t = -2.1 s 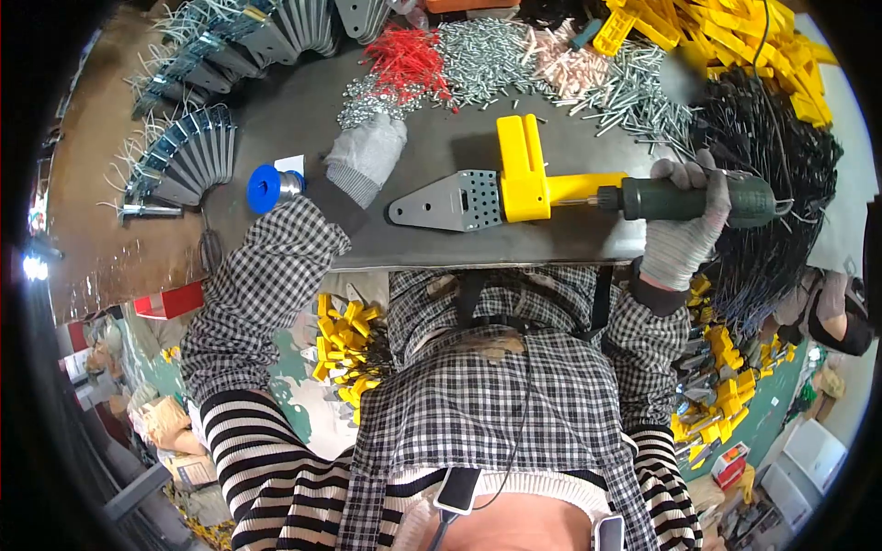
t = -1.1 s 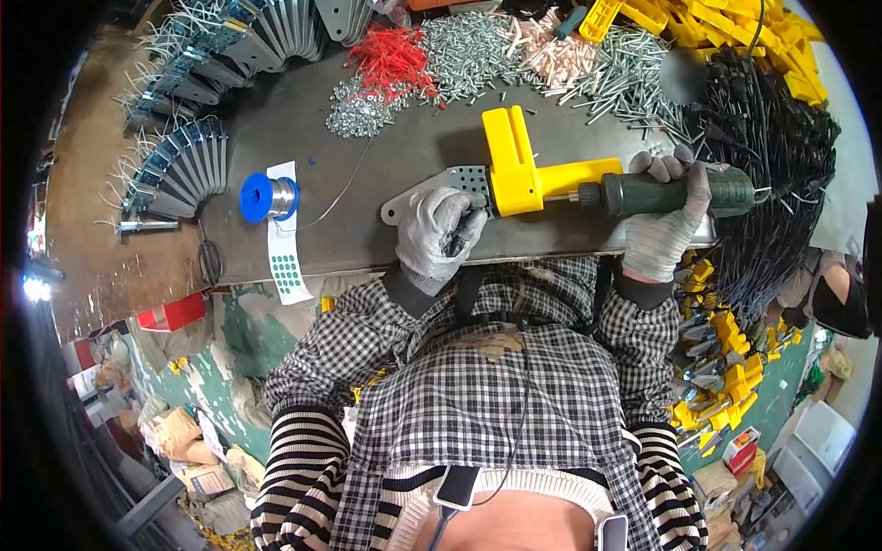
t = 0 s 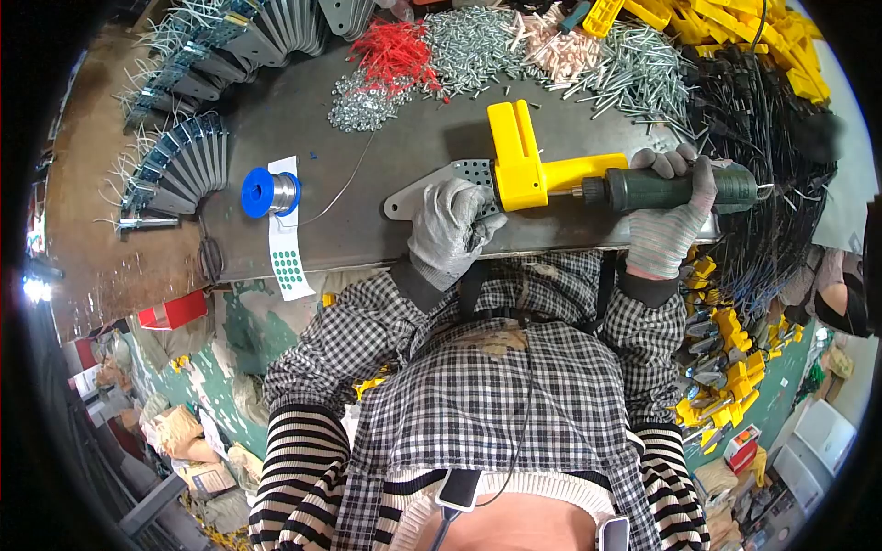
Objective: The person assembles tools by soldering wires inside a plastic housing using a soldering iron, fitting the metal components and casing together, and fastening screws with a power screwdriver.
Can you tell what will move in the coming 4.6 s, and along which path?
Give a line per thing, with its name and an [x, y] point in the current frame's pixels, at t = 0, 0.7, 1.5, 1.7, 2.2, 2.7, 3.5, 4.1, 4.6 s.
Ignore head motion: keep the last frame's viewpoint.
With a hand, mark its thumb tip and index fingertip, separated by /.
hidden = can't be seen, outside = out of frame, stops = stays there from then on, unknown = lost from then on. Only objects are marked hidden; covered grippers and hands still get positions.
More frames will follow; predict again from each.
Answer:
dark green power screwdriver: [668, 189] [701, 193] [781, 124] stops
yellow housing with grey metal plate: [518, 182] [528, 180] [528, 188] [524, 191] [527, 169] [524, 164] [535, 148] stops
black power cord: hidden hidden hidden hidden hidden [760, 149] [688, 187] [680, 143] [688, 116]
left hand: [499, 217]/[483, 196] [508, 220]/[499, 199] [504, 195]/[514, 173] [522, 201]/[515, 174] [476, 218]/[495, 147] [469, 212]/[491, 141] [606, 276]/[615, 285] [520, 74]/[510, 67] [496, 54]/[491, 48]
right hand: [705, 162]/[690, 157] [730, 176]/[716, 158] [654, 140]/[658, 121] [535, 225]/[552, 208] [756, 185]/[765, 195] [757, 171]/[758, 169] [716, 94]/[732, 64] [638, 238]/[633, 207] [617, 167]/[607, 148]

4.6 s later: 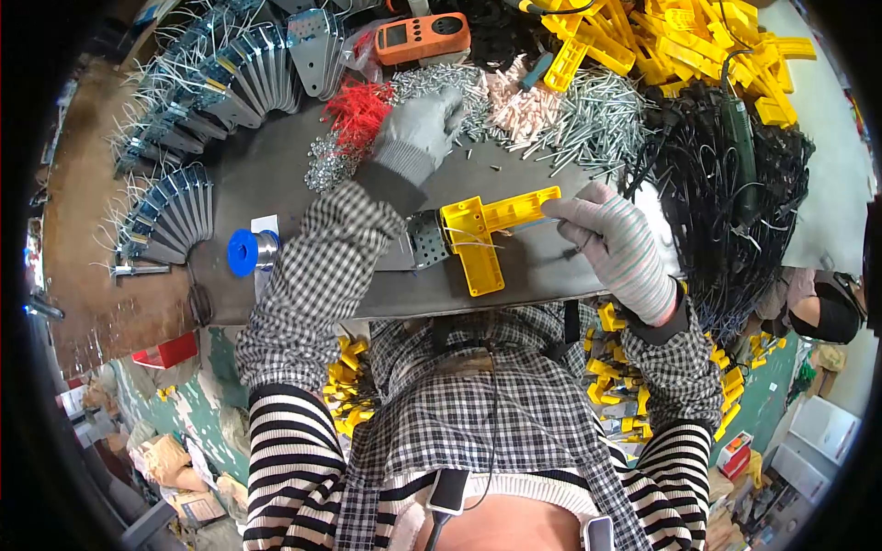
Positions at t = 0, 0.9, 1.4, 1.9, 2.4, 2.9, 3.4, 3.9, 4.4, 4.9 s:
black power cord: [631, 179] [617, 202] [619, 199] [618, 201] [618, 211] [616, 214] [616, 212] [614, 212] [616, 191] [623, 169]
white insulating sleeve: hidden hidden [486, 215] [483, 218] [484, 222] [484, 226] [492, 234] [520, 215] [546, 197] [553, 169]
left hand: [456, 119]/[451, 112] [488, 204]/[493, 196] [471, 212]/[480, 202] [477, 224]/[481, 209] [488, 242]/[486, 217] [472, 225]/[479, 213] [475, 231]/[482, 216] [484, 248]/[490, 233] [464, 179]/[474, 166] [451, 198]/[457, 183]
right hand: [560, 234]/[552, 216] [535, 232]/[532, 230] [552, 223]/[550, 226] [545, 233]/[549, 226] [536, 252]/[540, 243] [544, 254]/[539, 235] [534, 256]/[533, 241] [521, 261]/[522, 246] [539, 231]/[537, 231] [528, 197]/[530, 206]

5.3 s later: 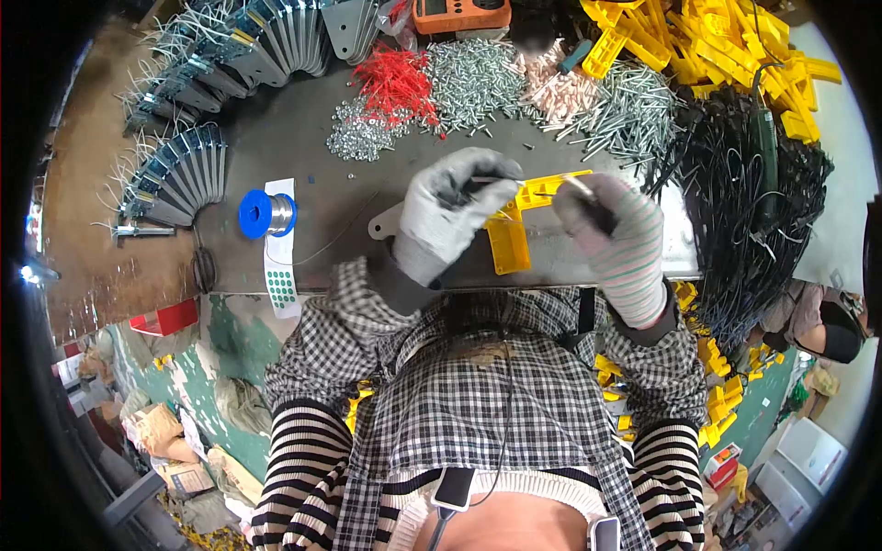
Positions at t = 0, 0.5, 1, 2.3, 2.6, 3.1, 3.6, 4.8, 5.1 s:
black power cord: [659, 174] [658, 178] [645, 188] [655, 197] [649, 197] [651, 190] [649, 188] [657, 172] [668, 165]
white insulating sleeve: [579, 185] [595, 194] [579, 223] hidden [543, 164] [545, 145] hidden [585, 140] [614, 150]
white insulating sleeve: [515, 183] [532, 199] [538, 208] hidden hidden hidden hidden [580, 145] [609, 154]
short red wire: hidden hidden hidden hidden hidden hidden hidden [530, 137] [561, 157]
left hand: [518, 195]/[519, 180] [514, 199]/[526, 191] [520, 210]/[531, 197] [437, 202]/[430, 190] [443, 131]/[425, 128] [416, 121]/[409, 101] [406, 131]/[418, 132] [486, 139]/[494, 108] [551, 172]/[547, 159]
right hand: [560, 207]/[569, 197] [569, 210]/[576, 196] [553, 222]/[563, 210] [575, 234]/[567, 225] [551, 187]/[554, 191] [543, 157]/[539, 175] [551, 198]/[554, 200] [549, 149]/[545, 143] [565, 159]/[564, 156]

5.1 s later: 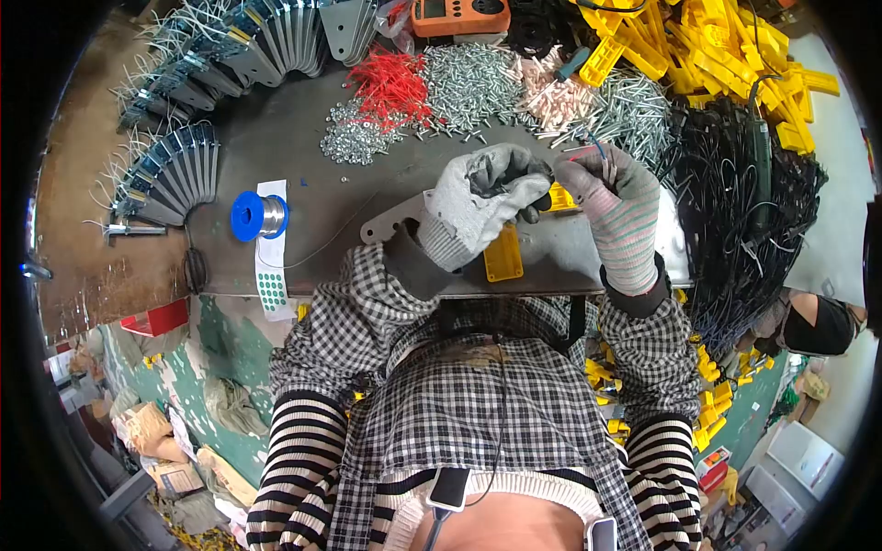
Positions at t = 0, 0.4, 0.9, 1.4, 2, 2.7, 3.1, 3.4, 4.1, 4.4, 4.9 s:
black power cord: [664, 179] [668, 173] [633, 202] [619, 199] [611, 200] [595, 198] [588, 196] [583, 196] [598, 196] [603, 200] [608, 202]
white insulating sleeve: [611, 163] [643, 176] [577, 201] [523, 222] hidden hidden hidden hidden hidden hidden hidden
white insulating sleeve: [605, 167] [634, 179] [575, 209] [526, 233] [496, 240] hidden hidden hidden [504, 262] [515, 270] [510, 266]
short red wire: [557, 168] [506, 165] [455, 165] [468, 195] [453, 205] [436, 203] [432, 200] [437, 203] [459, 212] [468, 221] [462, 202]
left hand: [546, 183]/[543, 169] [535, 185]/[538, 187] [446, 174]/[441, 171] [472, 201]/[469, 190] [464, 211]/[460, 201] [450, 213]/[457, 206] [443, 211]/[450, 208] [434, 211]/[446, 213] [466, 211]/[462, 201] [469, 211]/[470, 200] [478, 214]/[477, 206]
right hand: [561, 171]/[560, 166] [580, 180]/[580, 169] [499, 216]/[503, 205] [527, 221]/[521, 204] [513, 246]/[508, 220] [484, 207]/[480, 195] [466, 217]/[459, 202] [461, 226]/[455, 210] [486, 209]/[489, 212] [491, 212]/[493, 216] [494, 213]/[495, 208]

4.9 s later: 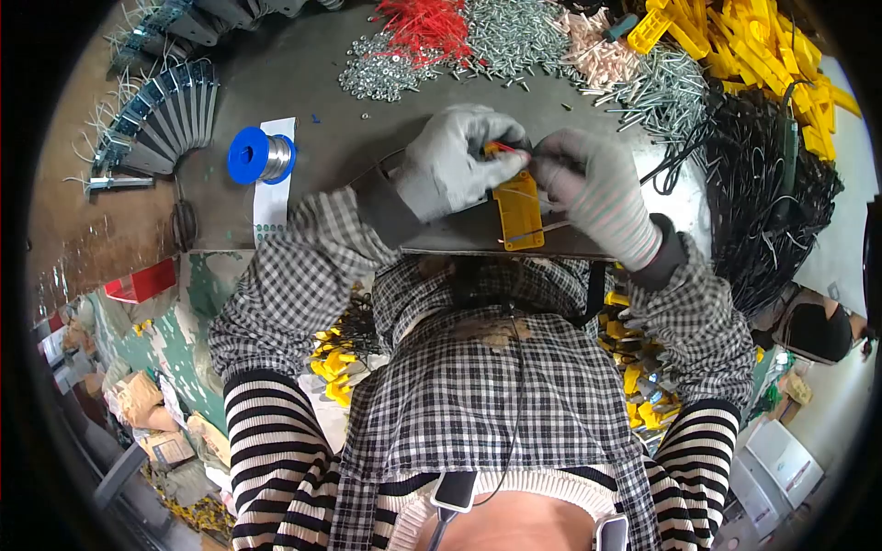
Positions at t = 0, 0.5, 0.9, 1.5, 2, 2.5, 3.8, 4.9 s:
black power cord: [668, 168] [679, 171] [680, 172] [668, 176] [657, 170] [650, 166] [641, 167] [662, 175]
white insulating sleeve: [555, 226] [575, 228] [577, 231] hidden hidden hidden hidden hidden
short red wire: [504, 149] [536, 183] [538, 164] [484, 142] hidden hidden hidden hidden
left hand: [522, 164]/[520, 155] [531, 159]/[534, 145] [532, 160]/[537, 146] [492, 150]/[486, 145] [486, 174]/[494, 166] [481, 180]/[485, 171] [479, 190]/[494, 164] [491, 165]/[497, 154]
right hand: [542, 164]/[542, 159] [555, 164]/[551, 176] [557, 166]/[558, 173] [546, 205]/[548, 188] [535, 212]/[522, 191] [521, 199]/[515, 178] [504, 196]/[497, 178] [517, 170]/[515, 165]

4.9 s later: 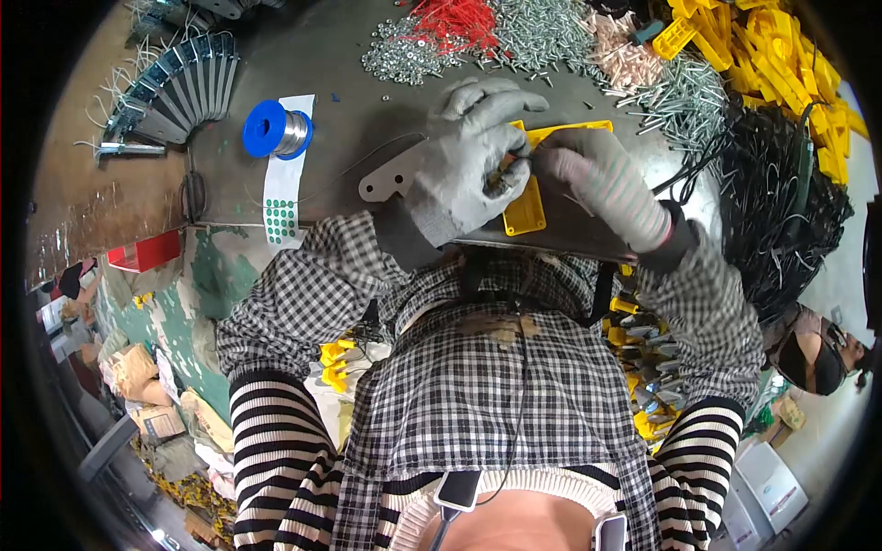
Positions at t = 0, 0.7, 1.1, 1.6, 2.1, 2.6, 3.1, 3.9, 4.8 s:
black power cord: [684, 176] [683, 176] [686, 174] [656, 194] stops
solder wire from blue spool: [375, 152] [375, 152] [384, 106] [404, 31] [560, 132] [543, 147] [535, 152] [537, 155] [538, 173]
black and yellow soldering iron: hidden hidden hidden hidden hidden [712, 81] [636, 113] [634, 112] [626, 117]
left hand: [511, 155]/[518, 145] [520, 155]/[527, 138] [413, 129]/[424, 113] [381, 38]/[391, 24] [511, 90]/[524, 91] [516, 135]/[528, 121] [497, 135]/[522, 125] [516, 141]/[526, 132] [514, 162]/[527, 153]
right hand: [538, 161]/[536, 158] [548, 170]/[549, 163] [550, 163]/[559, 149] [679, 38]/[689, 22] outside [765, 76]/[751, 59] [689, 75]/[666, 80] [685, 77]/[667, 73] [673, 73]/[651, 78]

